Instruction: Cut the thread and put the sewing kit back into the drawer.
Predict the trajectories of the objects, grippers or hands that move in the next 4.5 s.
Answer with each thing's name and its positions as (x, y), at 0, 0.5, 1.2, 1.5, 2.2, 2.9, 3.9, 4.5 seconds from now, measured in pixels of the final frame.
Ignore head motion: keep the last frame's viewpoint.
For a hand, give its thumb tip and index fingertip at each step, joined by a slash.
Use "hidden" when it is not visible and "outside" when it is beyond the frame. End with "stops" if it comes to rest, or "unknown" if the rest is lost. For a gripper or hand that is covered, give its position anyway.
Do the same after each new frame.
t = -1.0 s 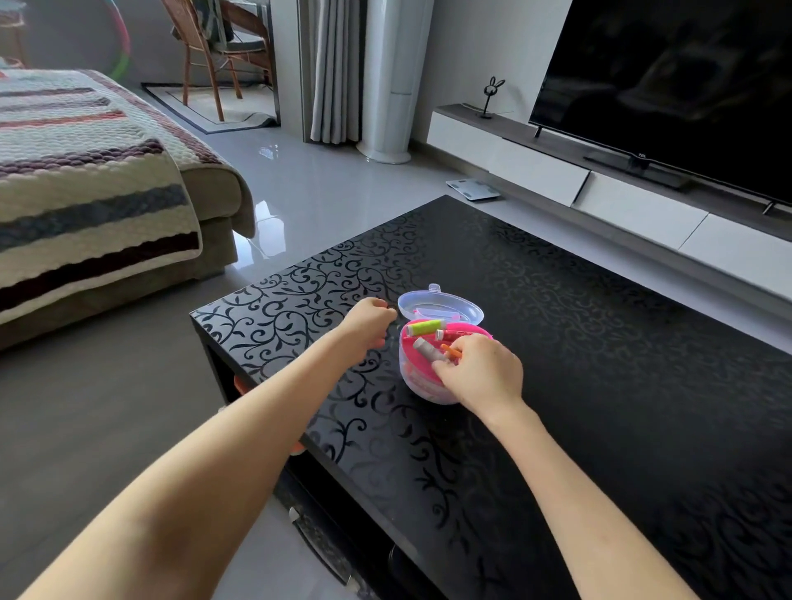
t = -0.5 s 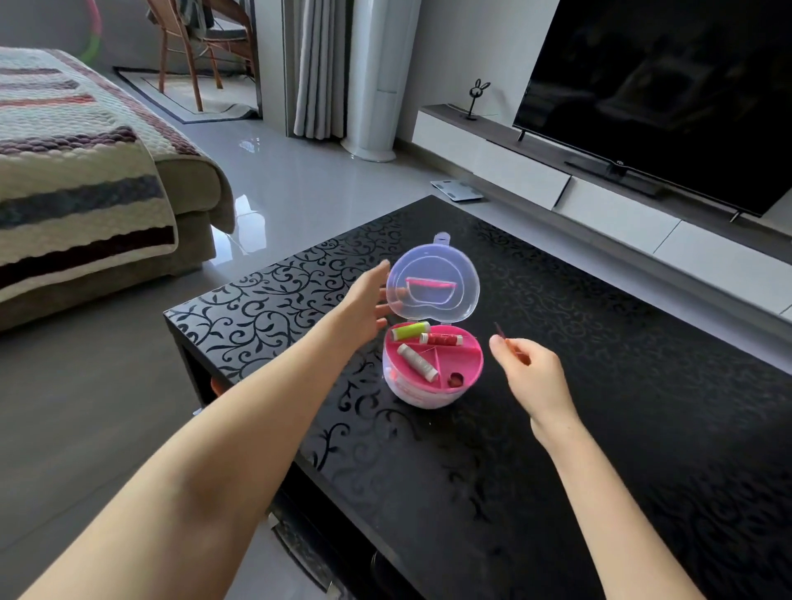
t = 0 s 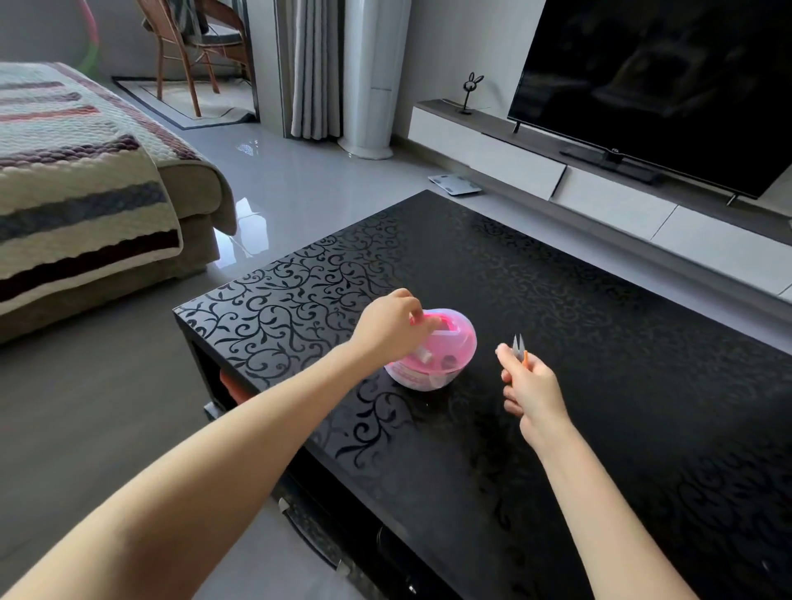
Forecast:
pink sewing kit box with clear lid: (431, 349) (436, 347) (422, 368) (388, 421) (227, 540) (224, 569) (316, 565) (316, 565)
orange-handled thread snips: (521, 354) (487, 353) (491, 382) (483, 437) (305, 570) (327, 599) hidden hidden
black coffee table drawer: (311, 534) (311, 534) (311, 534) (311, 534) (302, 542) outside outside outside
left hand: (440, 318)/(420, 325) (445, 380)/(432, 327) (406, 343)/(401, 364) (362, 394)/(350, 399) (196, 527)/(206, 530) (196, 554)/(196, 565) outside outside/(250, 573)
right hand: (497, 344)/(499, 356) (458, 343)/(462, 349) (450, 370)/(459, 383) (448, 419)/(449, 447) (292, 579)/(299, 591) (311, 591)/outside outside outside

